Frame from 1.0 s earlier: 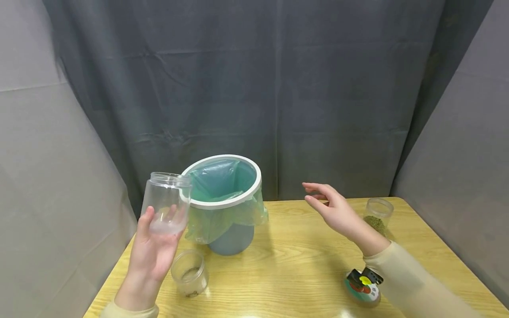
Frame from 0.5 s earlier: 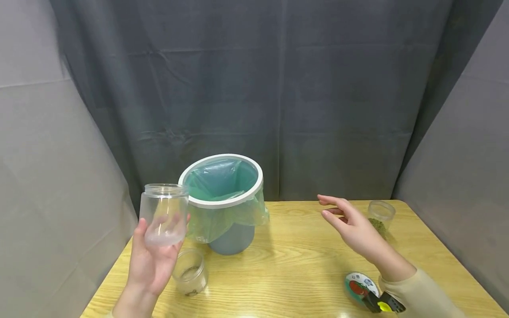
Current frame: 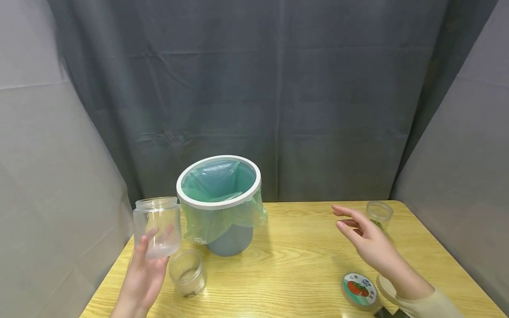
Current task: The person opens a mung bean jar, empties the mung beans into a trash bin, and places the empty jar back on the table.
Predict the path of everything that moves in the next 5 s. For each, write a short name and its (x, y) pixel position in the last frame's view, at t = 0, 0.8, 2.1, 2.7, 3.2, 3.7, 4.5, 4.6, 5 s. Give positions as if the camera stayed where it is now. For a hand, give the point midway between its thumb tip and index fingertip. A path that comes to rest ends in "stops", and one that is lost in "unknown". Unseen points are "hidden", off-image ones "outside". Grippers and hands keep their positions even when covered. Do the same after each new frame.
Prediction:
large empty clear jar: (157, 227) (147, 250) (150, 264) (152, 269) stops
left hand: (162, 230) (162, 245) (162, 261) (164, 264) (165, 264) (145, 265) (221, 254) (227, 252) (241, 248)
right hand: (339, 212) (356, 227) (354, 249) (356, 251) (356, 252) (359, 252) (361, 247) (361, 246) (360, 239)

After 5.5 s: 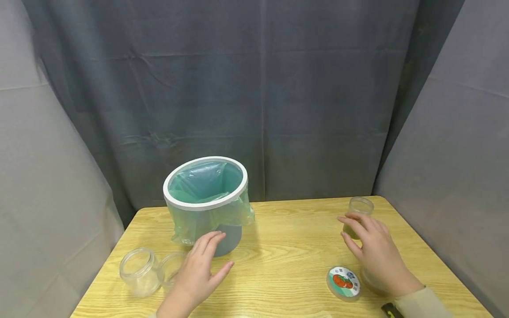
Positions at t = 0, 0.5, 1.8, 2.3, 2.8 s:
clear jar of mung beans: (358, 216) (358, 216) (356, 219) (350, 216) (329, 208)
left hand: (237, 246) (251, 251) (260, 253) (258, 243) (258, 230)
right hand: (345, 225) (349, 209) (353, 202) (350, 196) (328, 190)

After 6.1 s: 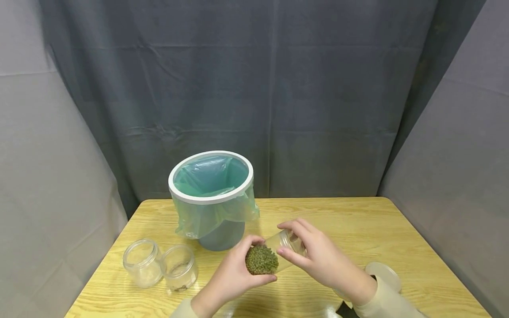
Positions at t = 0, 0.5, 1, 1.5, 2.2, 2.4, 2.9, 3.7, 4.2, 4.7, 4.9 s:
clear jar of mung beans: (271, 253) (271, 263) (270, 266) (270, 268) (272, 271) (271, 270) (270, 271) (268, 272) (268, 275) (269, 268) (270, 267)
left hand: (279, 256) (278, 266) (278, 269) (278, 271) (282, 273) (281, 273) (281, 274) (279, 277) (280, 280) (280, 274) (277, 268)
right hand: (283, 236) (284, 247) (285, 250) (284, 253) (281, 248) (280, 248) (280, 249) (279, 251) (277, 254) (276, 248) (275, 244)

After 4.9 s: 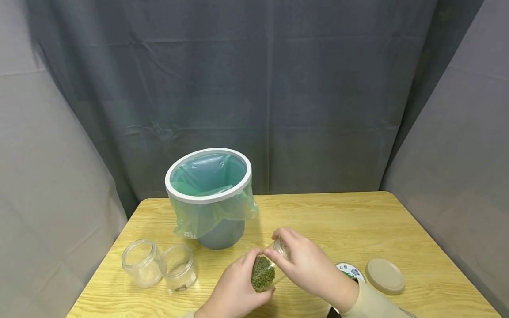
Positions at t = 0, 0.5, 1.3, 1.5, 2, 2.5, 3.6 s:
clear jar of mung beans: (270, 267) (269, 271) (270, 295) (269, 292) (266, 264) (265, 264) (261, 266)
left hand: (277, 267) (278, 272) (283, 290) (281, 287) (271, 267) stops
right hand: (274, 244) (278, 246) (279, 279) (276, 279) (276, 248) (279, 252) (283, 248)

